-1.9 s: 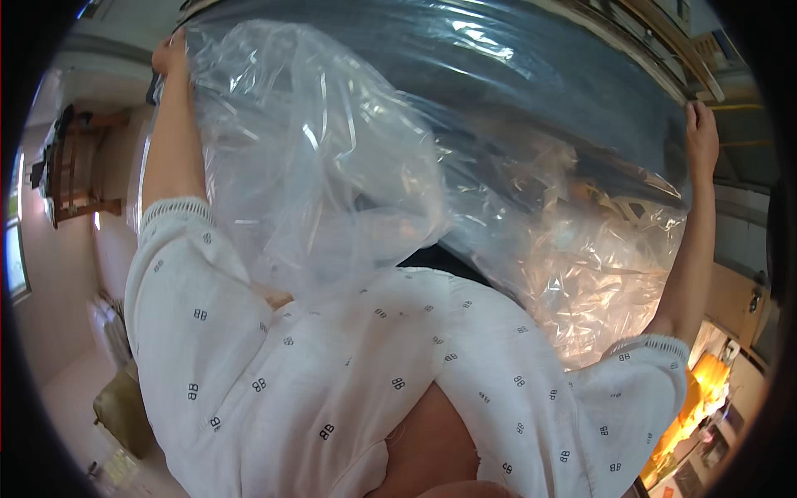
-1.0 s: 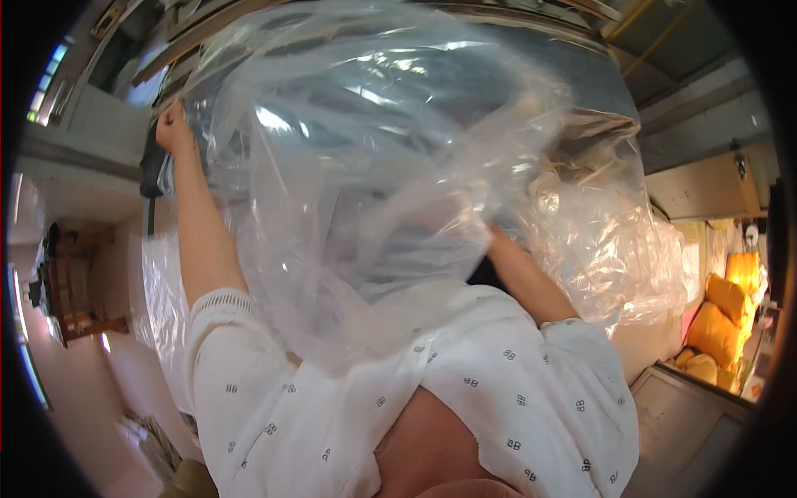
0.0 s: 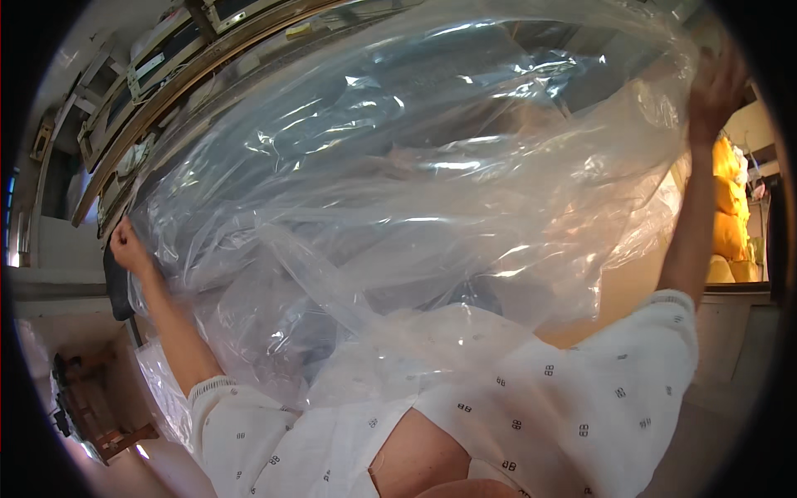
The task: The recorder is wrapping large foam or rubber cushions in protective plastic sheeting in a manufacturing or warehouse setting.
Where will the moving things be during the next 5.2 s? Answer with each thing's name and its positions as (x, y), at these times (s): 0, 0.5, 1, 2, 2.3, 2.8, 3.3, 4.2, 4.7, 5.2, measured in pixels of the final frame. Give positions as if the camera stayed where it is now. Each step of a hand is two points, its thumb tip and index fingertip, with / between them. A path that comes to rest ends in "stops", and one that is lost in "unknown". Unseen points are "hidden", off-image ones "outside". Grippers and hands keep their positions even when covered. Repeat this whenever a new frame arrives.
large clear plastic sheet: (405, 205) (350, 211) (331, 202) (319, 200) (316, 203) (320, 187) (324, 181) (349, 199) (405, 221) (365, 181)
left hand: (121, 223)/(120, 229) (110, 282)/(110, 289) (107, 292)/(105, 297) (89, 338)/(85, 335) (104, 255)/(103, 258) (101, 224)/(102, 225) (94, 237)/(100, 234) (333, 76)/(314, 35) (156, 199)/(160, 202) (115, 277)/(119, 279)

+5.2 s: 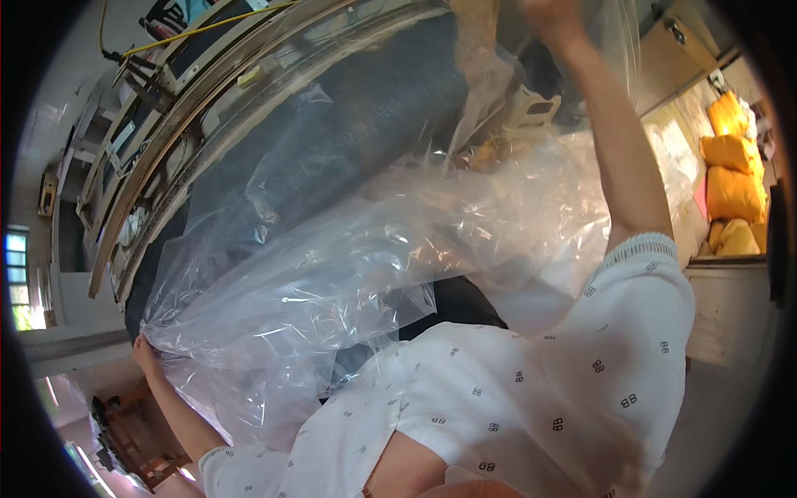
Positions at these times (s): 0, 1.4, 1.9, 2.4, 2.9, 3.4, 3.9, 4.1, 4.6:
large clear plastic sheet: (349, 224) (329, 286) (329, 268) (299, 295) (325, 303) (300, 258) (296, 235) stops
left hand: (139, 332)/(143, 333) (144, 273)/(149, 272) (154, 309)/(157, 308) (126, 406)/(124, 400) (189, 431)/(186, 426) (124, 306)/(123, 302) (122, 275)/(124, 280) (121, 287)/(123, 293) (120, 291)/(123, 292)
right hand: outside (594, 52)/(576, 34) (454, 121)/(465, 121) (367, 125)/(367, 98) (389, 71)/(391, 65) (392, 19)/(395, 18) (389, 17)/(405, 10) (390, 13)/(413, 6) outside

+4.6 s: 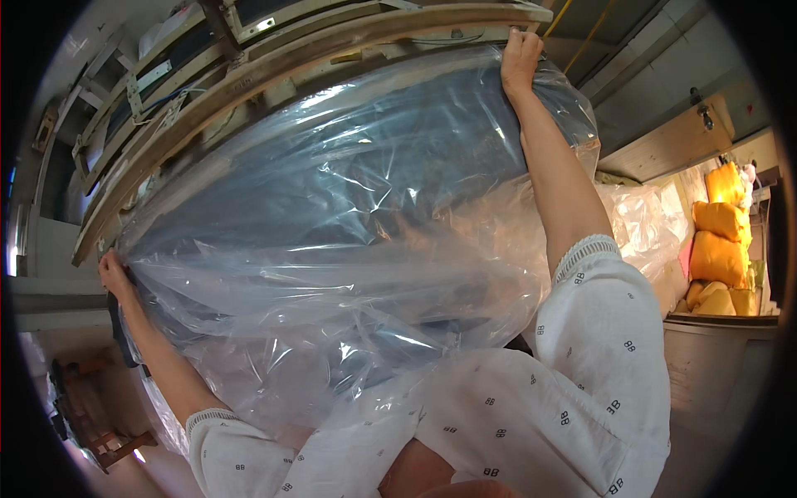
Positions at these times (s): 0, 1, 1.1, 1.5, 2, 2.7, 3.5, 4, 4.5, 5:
large clear plastic sheet: (349, 237) (379, 328) (385, 327) (446, 294) (419, 229) (362, 260) (295, 269) (328, 286) (360, 246) (429, 238)
left hand: (108, 250)/(111, 251) (126, 375)/(116, 363) (138, 315)/(136, 301) (461, 145)/(477, 123) (166, 234)/(160, 216) (100, 286)/(102, 291) (101, 299)/(104, 297) (102, 285)/(106, 281) (117, 268)/(117, 266) (111, 249)/(111, 248)
right hand: (513, 31)/(517, 37) (444, 179)/(431, 156) (449, 182)/(437, 155) (508, 197)/(478, 145) (542, 110)/(554, 91) (560, 51)/(571, 38) (382, 406)/(344, 405) unknown

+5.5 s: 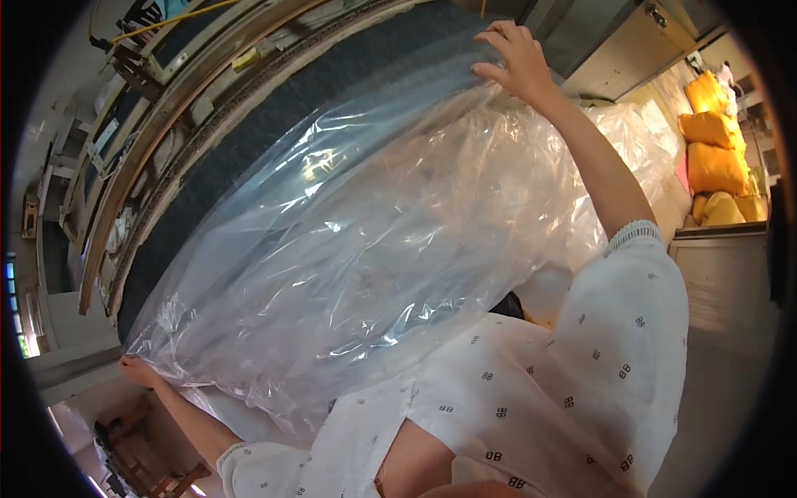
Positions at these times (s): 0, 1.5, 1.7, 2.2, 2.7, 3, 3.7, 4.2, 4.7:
large clear plastic sheet: (361, 243) (295, 250) (292, 250) (283, 241) (267, 246) (276, 240) (250, 308) (336, 237) (385, 211)
left hand: (122, 356)/(122, 357) (117, 309)/(117, 308) (112, 296)/(113, 293) (111, 289)/(111, 294) (108, 317)/(108, 313) (108, 302)/(116, 303) (117, 384)/(118, 378) (118, 409)/(123, 411) (195, 197)/(186, 176)
right hand: (484, 63)/(486, 36) outside outside outside outside outside (484, 26)/(491, 22) (434, 172)/(405, 153) (535, 106)/(540, 82)

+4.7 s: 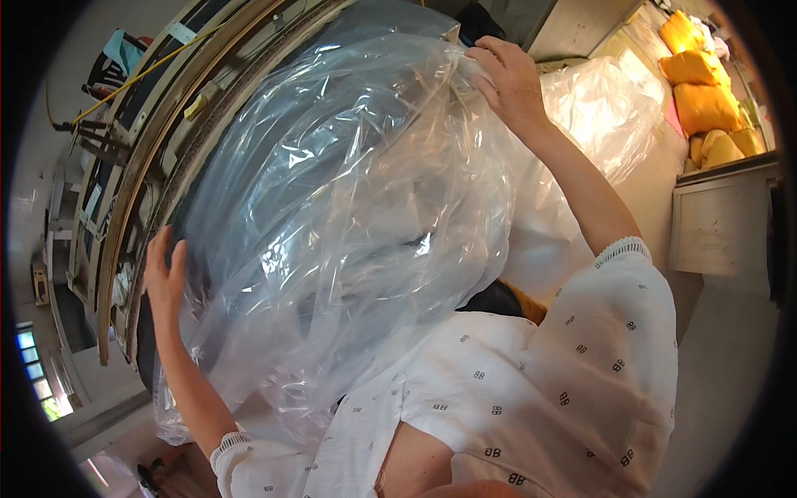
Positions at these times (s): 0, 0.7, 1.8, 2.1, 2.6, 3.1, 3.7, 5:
large clear plastic sheet: (349, 224) (300, 236) (286, 272) (292, 267) (274, 278) (298, 256) (303, 233) (260, 229)
left hand: (177, 248)/(166, 231) (391, 165)/(369, 141) (368, 193)/(358, 195) (367, 187)/(356, 189) (282, 163)/(274, 168) (233, 128)/(230, 130) (219, 107)/(215, 114) (198, 111)/(211, 111)
right hand: (480, 82)/(477, 55) (407, 81)/(398, 103) (387, 90)/(266, 68) (367, 72)/(323, 85) (269, 59)/(262, 55) (265, 57)/(271, 55) (274, 47)/(283, 45) outside/(299, 23)

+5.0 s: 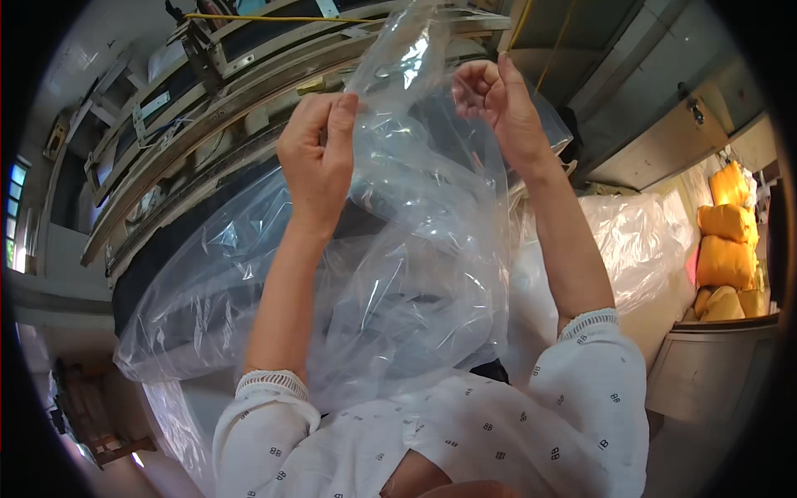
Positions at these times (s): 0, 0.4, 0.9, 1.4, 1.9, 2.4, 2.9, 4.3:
large clear plastic sheet: (355, 243) (380, 278) (390, 251) (361, 280) (373, 304) (314, 283) (312, 255) (319, 300)
left hand: (354, 97)/(361, 104) (425, 172)/(423, 150) (285, 180)/(274, 179) (186, 308)/(182, 310) (245, 378)/(242, 375) (143, 256)/(147, 254) (154, 205)/(153, 203) (126, 246)/(120, 232)
right hand: (504, 56)/(469, 74) (605, 71)/(587, 67) (558, 101)/(559, 99) (447, 134)/(451, 130) (413, 113)/(423, 105) (409, 61)/(419, 57) (403, 69)/(409, 68) (441, 131)/(437, 151)

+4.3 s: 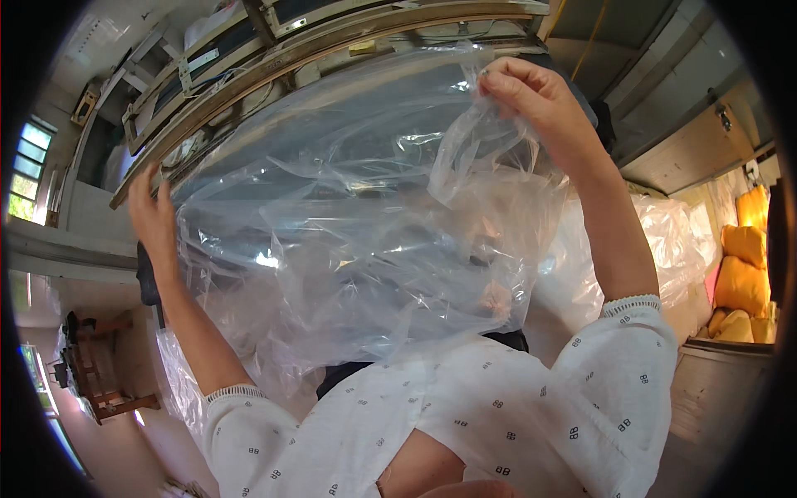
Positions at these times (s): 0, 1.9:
large clear plastic sheet: (367, 224) (421, 198)
left hand: (168, 175)/(163, 162) (198, 203)/(198, 199)
right hand: (493, 82)/(488, 100) (656, 89)/(666, 84)

